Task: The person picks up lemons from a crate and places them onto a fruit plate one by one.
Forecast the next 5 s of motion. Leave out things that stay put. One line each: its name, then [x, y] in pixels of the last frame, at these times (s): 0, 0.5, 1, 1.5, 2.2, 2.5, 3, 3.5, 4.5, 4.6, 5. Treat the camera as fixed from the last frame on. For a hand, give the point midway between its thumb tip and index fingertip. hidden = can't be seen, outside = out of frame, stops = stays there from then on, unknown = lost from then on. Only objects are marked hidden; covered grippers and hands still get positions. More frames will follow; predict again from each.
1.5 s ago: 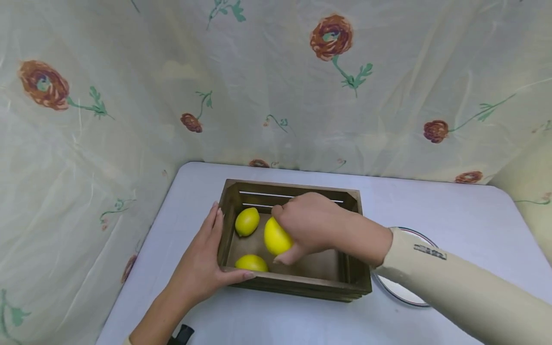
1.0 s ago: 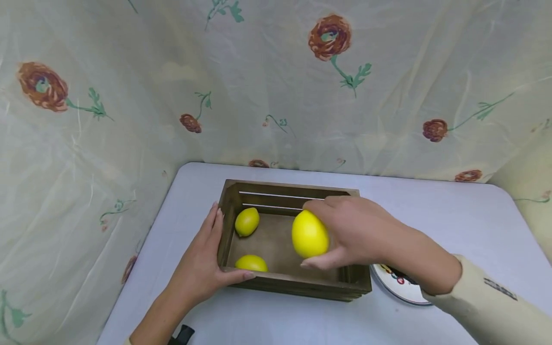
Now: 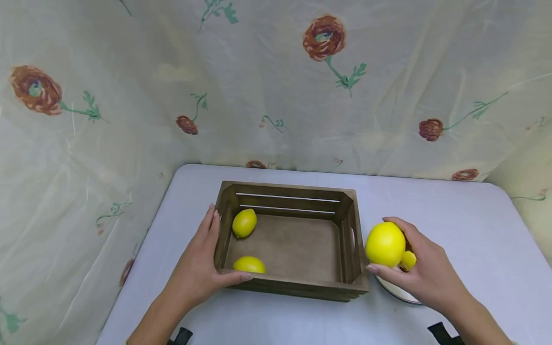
yellow lemon: [386, 244] [396, 255] [396, 259] [389, 261] [385, 260] [382, 261] [380, 260] [384, 267] [389, 262] stops
right hand: [375, 239] [387, 247] [388, 252] [384, 257] [382, 252] [379, 254] [377, 251] [374, 250] [331, 224] [317, 226] [272, 225]

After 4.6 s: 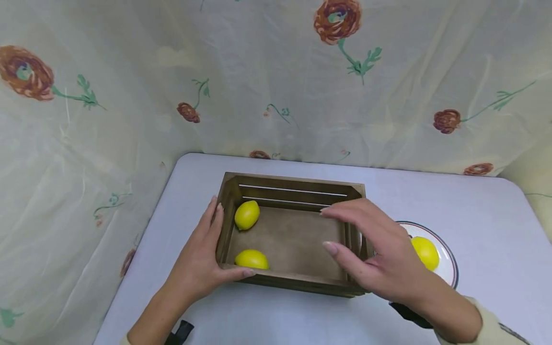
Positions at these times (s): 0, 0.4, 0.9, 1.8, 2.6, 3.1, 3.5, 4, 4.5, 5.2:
yellow lemon: [247, 215] [247, 215] [247, 215] [247, 215] [245, 225] [248, 226] [248, 227] [247, 228] [252, 226] [274, 237]
right hand: [327, 226] [277, 221] [282, 228] [252, 217] [256, 223] [257, 225] [258, 225] [257, 227] [262, 223] [278, 230]

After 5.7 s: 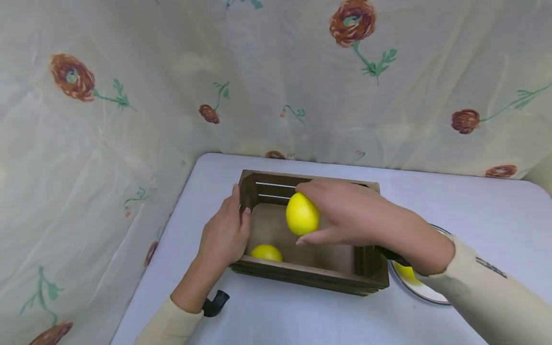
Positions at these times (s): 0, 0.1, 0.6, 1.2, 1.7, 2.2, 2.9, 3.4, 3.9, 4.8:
yellow lemon: [303, 215] [312, 215] [390, 226] [451, 241] [458, 264] [456, 277] [449, 276] [449, 278] [430, 279] [430, 279]
right hand: [304, 219] [311, 220] [383, 223] [439, 235] [447, 256] [446, 270] [440, 268] [441, 256] [417, 225] [313, 194]

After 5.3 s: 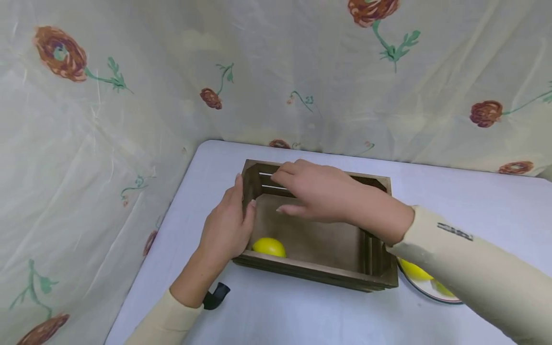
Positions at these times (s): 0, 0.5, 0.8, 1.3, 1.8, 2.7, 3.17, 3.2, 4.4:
yellow lemon: [268, 248] [268, 248] [268, 248] [269, 249] [271, 251] [270, 249] [274, 247] [274, 246] [320, 229]
right hand: [283, 197] [275, 239] [273, 237] [264, 238] [275, 238] [277, 235] [283, 234] [283, 234] [319, 229]

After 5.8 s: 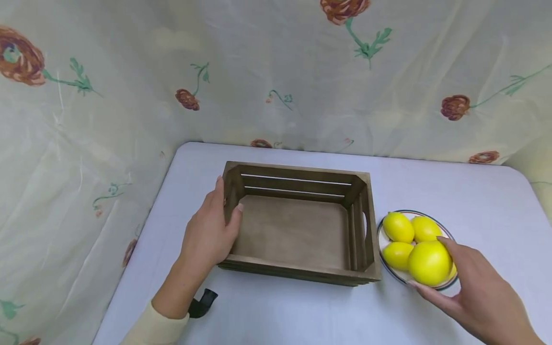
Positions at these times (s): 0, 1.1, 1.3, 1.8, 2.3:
yellow lemon: [430, 263] [424, 274] [422, 275] [420, 270] [420, 269]

